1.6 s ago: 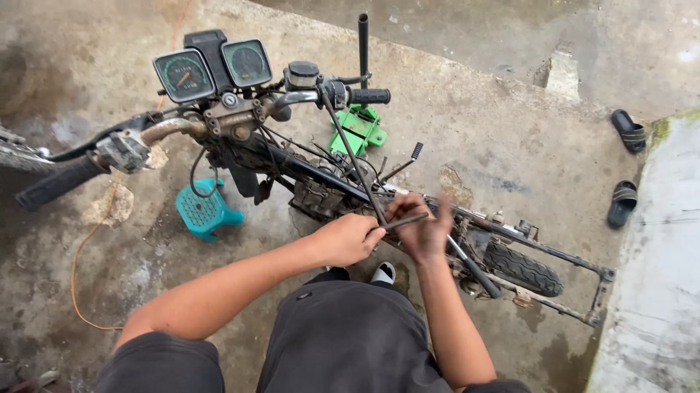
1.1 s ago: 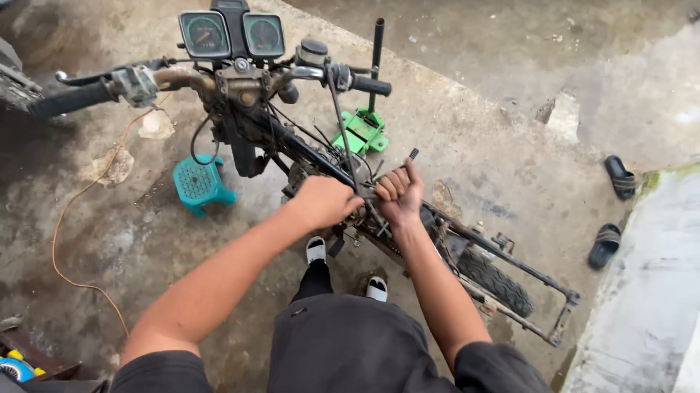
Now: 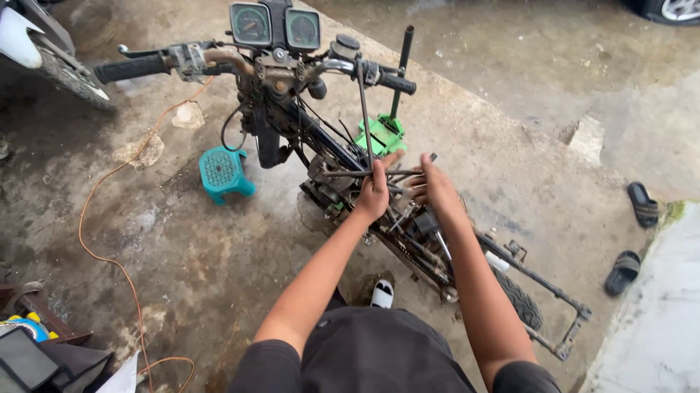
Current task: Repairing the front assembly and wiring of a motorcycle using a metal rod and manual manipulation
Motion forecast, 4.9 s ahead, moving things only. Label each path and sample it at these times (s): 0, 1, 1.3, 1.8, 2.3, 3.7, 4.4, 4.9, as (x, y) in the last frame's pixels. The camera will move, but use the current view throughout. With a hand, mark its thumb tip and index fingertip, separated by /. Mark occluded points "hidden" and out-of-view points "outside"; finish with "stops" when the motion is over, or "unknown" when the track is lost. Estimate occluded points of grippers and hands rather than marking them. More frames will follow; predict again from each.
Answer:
metal T-handle socket wrench: (366, 129) (372, 128) (374, 142) (374, 137) (365, 136) (363, 138) (355, 134) (359, 143)
left hand: (381, 158)/(403, 147) (374, 107)/(376, 115) (370, 104)/(374, 113) (369, 101)/(374, 110) (367, 112)/(371, 120) (371, 135)/(355, 144) (363, 181)/(348, 194) (364, 142)/(362, 141)
right hand: (425, 153)/(411, 171) (381, 190)/(386, 160) (405, 218)/(401, 210) (364, 196)/(386, 194) (362, 189)/(369, 182) (409, 179)/(395, 197) (426, 141)/(409, 168) (399, 160)/(382, 172)

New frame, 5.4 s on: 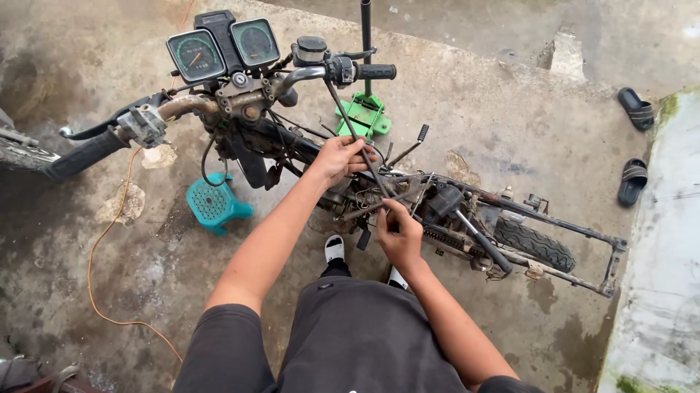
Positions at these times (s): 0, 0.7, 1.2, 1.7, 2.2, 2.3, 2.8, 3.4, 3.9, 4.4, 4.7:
left hand: (364, 140)/(365, 139) (362, 131)/(364, 131) (361, 126)/(363, 129) (354, 127)/(354, 130) (353, 129)/(354, 132) (354, 127)/(354, 132) (353, 129)/(353, 133) (351, 127)/(353, 132) (345, 124)/(347, 128) (348, 130)/(351, 134) (353, 122)/(359, 129)
right hand: (381, 212)/(382, 200) (388, 224)/(384, 188) (399, 212)/(401, 181) (375, 212)/(375, 191) (381, 206)/(373, 202) (381, 205)/(372, 201) (384, 204)/(373, 204) (364, 177)/(354, 182) (351, 172)/(352, 175) (369, 199)/(355, 199) (379, 211)/(377, 184)

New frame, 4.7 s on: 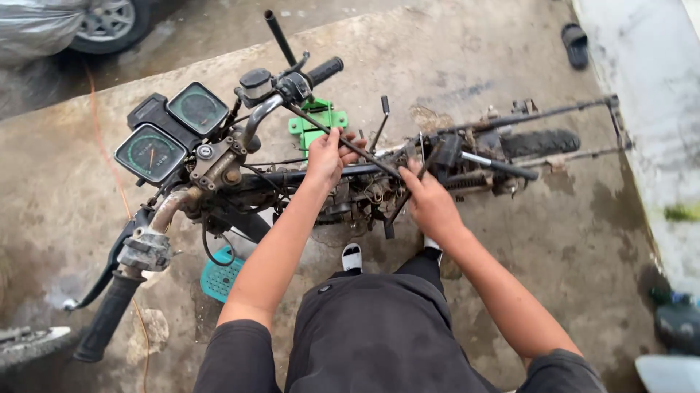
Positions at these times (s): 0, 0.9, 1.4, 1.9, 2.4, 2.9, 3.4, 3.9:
left hand: (335, 127)/(343, 130) (334, 122)/(341, 127) (337, 123)/(345, 126) (333, 123)/(342, 125) (325, 121)/(335, 120) (325, 122)/(320, 125) (317, 121)/(313, 124) (320, 121)/(323, 121)
right hand: (413, 191)/(399, 168) (439, 195)/(440, 190) (416, 190)/(411, 172) (411, 205)/(394, 187) (434, 170)/(411, 182) (443, 194)/(418, 190) (349, 161)/(345, 167) (355, 162)/(353, 166)

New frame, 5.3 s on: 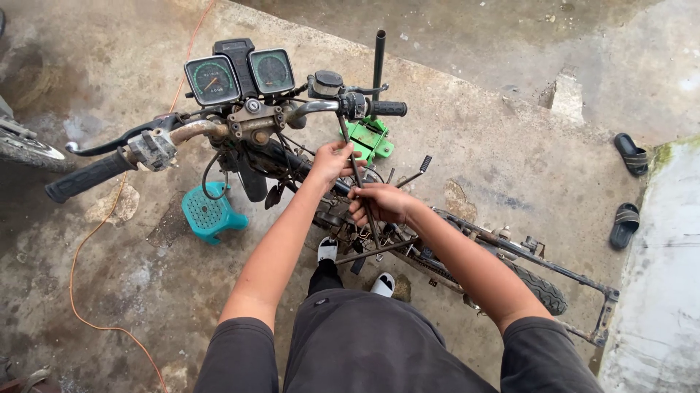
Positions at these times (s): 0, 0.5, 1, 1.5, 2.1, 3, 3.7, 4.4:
metal T-handle socket wrench: (359, 180) (394, 224) (408, 171) (405, 154) (394, 131) (418, 170) (411, 131) (358, 64)
left hand: (353, 142)/(352, 144) (341, 115)/(345, 121) (375, 170)/(380, 171) (364, 136)/(364, 142) (344, 107)/(349, 118) (349, 105)/(342, 109) (349, 113)/(342, 120) (359, 104)/(349, 115)
right hand: (353, 191)/(347, 199) (390, 227)/(384, 232) (392, 171)/(390, 179) (384, 161)/(389, 164) (375, 140)/(378, 140) (402, 182)/(402, 183) (403, 141)/(399, 139) (352, 73)/(353, 79)

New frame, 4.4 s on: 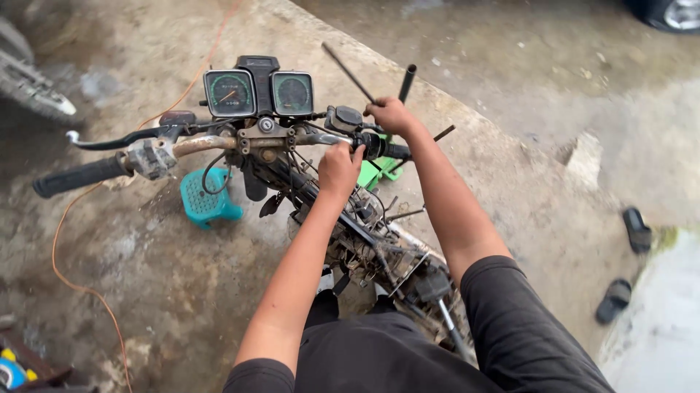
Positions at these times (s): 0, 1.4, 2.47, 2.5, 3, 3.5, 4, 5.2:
metal T-handle socket wrench: (372, 102) (361, 104) (359, 108) (358, 108) (359, 106) (357, 108) (358, 109) (399, 140)
small black handlebar clamp: hidden (347, 140) (348, 140) (348, 140) (346, 138) (344, 137) (347, 140) (356, 179)
left hand: (362, 147)/(350, 154) (347, 142)/(351, 154) (352, 144)/(351, 158) (350, 144)/(351, 158) (346, 143)/(349, 154) (338, 140)/(356, 153) (340, 142)/(355, 151) (355, 185)/(353, 184)
right hand: (364, 109)/(364, 115) (358, 112)/(361, 120) (352, 116)/(355, 122) (353, 116)/(355, 122) (353, 114)/(356, 120) (352, 117)/(354, 124) (351, 116)/(354, 123) (388, 144)/(386, 158)

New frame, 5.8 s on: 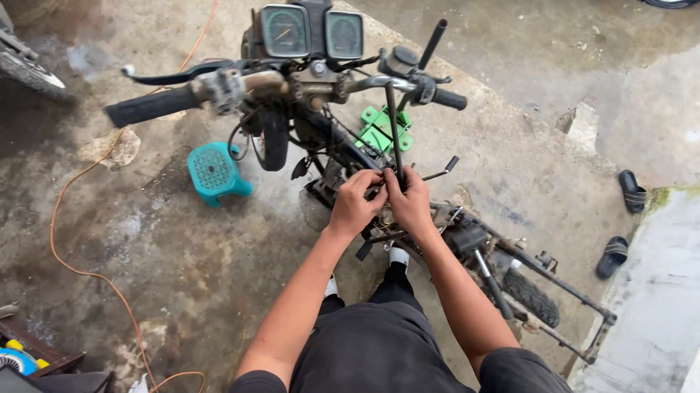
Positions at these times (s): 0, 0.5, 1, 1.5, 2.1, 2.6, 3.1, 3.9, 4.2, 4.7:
metal T-handle socket wrench: (398, 162) (326, 187) (162, 303) outside outside outside (176, 305) (390, 168) (378, 143) (426, 173)
small black handlebar clamp: (380, 181) (301, 209) (147, 366) outside outside outside hidden hidden hidden hidden
left hand: (384, 182)/(381, 180) (310, 219)/(300, 213) (174, 352)/(141, 349) outside outside outside (156, 259)/(166, 252) (376, 119)/(385, 124) (355, 119)/(359, 120) (376, 93)/(404, 111)
right hand: (389, 170)/(389, 182) (319, 209)/(313, 208) (173, 331)/(178, 325) outside outside outside (199, 355)/(196, 344) (395, 213)/(401, 189) (399, 186)/(394, 173) (458, 215)/(447, 200)

